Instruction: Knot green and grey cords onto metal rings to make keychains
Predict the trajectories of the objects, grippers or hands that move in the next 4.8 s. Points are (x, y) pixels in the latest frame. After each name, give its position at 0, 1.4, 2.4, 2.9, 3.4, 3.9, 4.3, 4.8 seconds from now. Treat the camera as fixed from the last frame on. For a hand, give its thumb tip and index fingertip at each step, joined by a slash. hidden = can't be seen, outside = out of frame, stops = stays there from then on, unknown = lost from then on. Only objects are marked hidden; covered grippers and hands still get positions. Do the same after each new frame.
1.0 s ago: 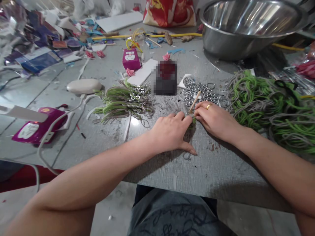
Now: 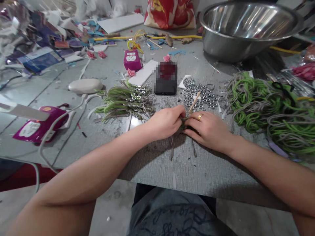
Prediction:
green and grey cord keychain: (184, 124) (188, 123) (190, 125) (189, 128) (192, 123) stops
left hand: (178, 119)/(183, 119) (188, 113)/(193, 111) (186, 120)/(187, 122) (184, 126)/(186, 129) (184, 127)/(185, 130) (183, 127)/(185, 126) (184, 126)/(184, 124) (188, 126)/(184, 119)
right hand: (185, 130)/(186, 126) (193, 115)/(195, 118) (191, 122)/(196, 122) (188, 132)/(191, 129) (192, 132)/(195, 132) (190, 137)/(189, 135) (192, 136)/(188, 136) (193, 138)/(190, 138)

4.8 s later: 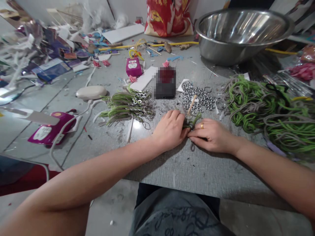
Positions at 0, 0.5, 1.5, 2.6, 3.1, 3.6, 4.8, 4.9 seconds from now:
left hand: (187, 128)/(183, 121) (190, 150)/(187, 109) (179, 123)/(179, 125) (189, 132)/(190, 113) (192, 133)/(183, 113) (183, 135)/(171, 113) (164, 127)/(166, 127) (161, 126)/(163, 127)
right hand: (191, 139)/(189, 139) (190, 143)/(183, 135) (190, 139)/(189, 141) (191, 135)/(192, 121) (189, 139)/(193, 118) (195, 139)/(205, 114) (207, 124)/(207, 129) (209, 124)/(209, 129)

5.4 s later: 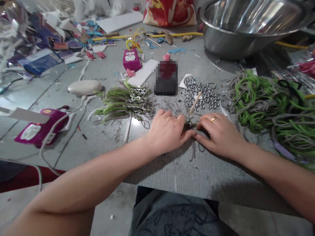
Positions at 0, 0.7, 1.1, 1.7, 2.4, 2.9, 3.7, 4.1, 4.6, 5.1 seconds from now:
left hand: (193, 131)/(178, 126) (177, 134)/(176, 136) (182, 127)/(179, 123) (173, 125)/(171, 127) (182, 129)/(176, 128) (176, 137)/(174, 140) (185, 129)/(183, 124) (183, 125)/(180, 128) (182, 127)/(179, 128) (183, 128)/(180, 130)
right hand: (194, 133)/(199, 131) (203, 136)/(204, 139) (197, 128)/(195, 121) (200, 126)/(201, 129) (195, 132)/(199, 132) (198, 137)/(206, 142) (195, 129)/(195, 125) (196, 126)/(197, 129) (196, 128)/(199, 129) (195, 130)/(198, 132)

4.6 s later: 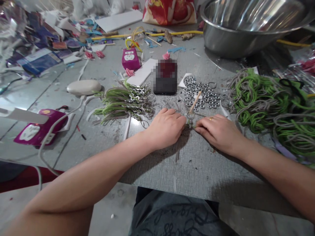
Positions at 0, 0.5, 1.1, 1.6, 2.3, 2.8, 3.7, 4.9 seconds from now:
left hand: (182, 127)/(179, 128) (183, 128)/(180, 130) (183, 127)/(180, 129) (182, 133)/(178, 136) (176, 126)/(180, 125) (171, 128)/(173, 122) (180, 156)/(170, 157) (179, 129)/(182, 129)
right hand: (195, 128)/(198, 129) (195, 131)/(198, 132) (195, 130)/(198, 132) (199, 137)/(208, 141) (198, 130)/(209, 137) (202, 132)/(211, 127) (204, 133)/(198, 133) (194, 129)/(194, 130)

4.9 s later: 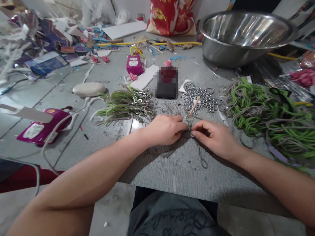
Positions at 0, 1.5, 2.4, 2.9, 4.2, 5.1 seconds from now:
green and grey cord keychain: (190, 130) (190, 130) (190, 129) (190, 129) (197, 134) (195, 132)
left hand: (179, 131)/(182, 131) (178, 134)/(181, 136) (159, 127)/(152, 130) (177, 122)/(174, 131) (194, 129)/(194, 132) (191, 133)/(188, 135)
right hand: (193, 131)/(193, 133) (214, 124)/(212, 126) (206, 127)/(204, 129) (203, 130)/(201, 130) (200, 128)/(204, 137) (196, 136)/(196, 138)

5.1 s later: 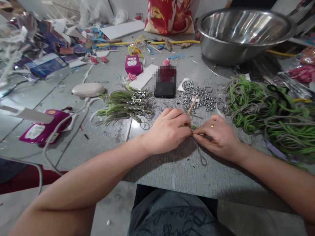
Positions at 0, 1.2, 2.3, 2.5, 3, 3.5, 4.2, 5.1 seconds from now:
left hand: (190, 131)/(187, 133) (186, 132)/(182, 133) (187, 134)/(185, 130) (187, 135)/(185, 130) (188, 137)/(185, 132) (192, 138)/(186, 132) (195, 129)/(187, 129) (191, 126)/(188, 132)
right hand: (195, 134)/(195, 136) (191, 134)/(190, 134) (203, 130)/(206, 135) (208, 130)/(212, 134) (215, 134)/(221, 138) (219, 126)/(222, 128) (206, 118)/(208, 119) (211, 110)/(211, 101)

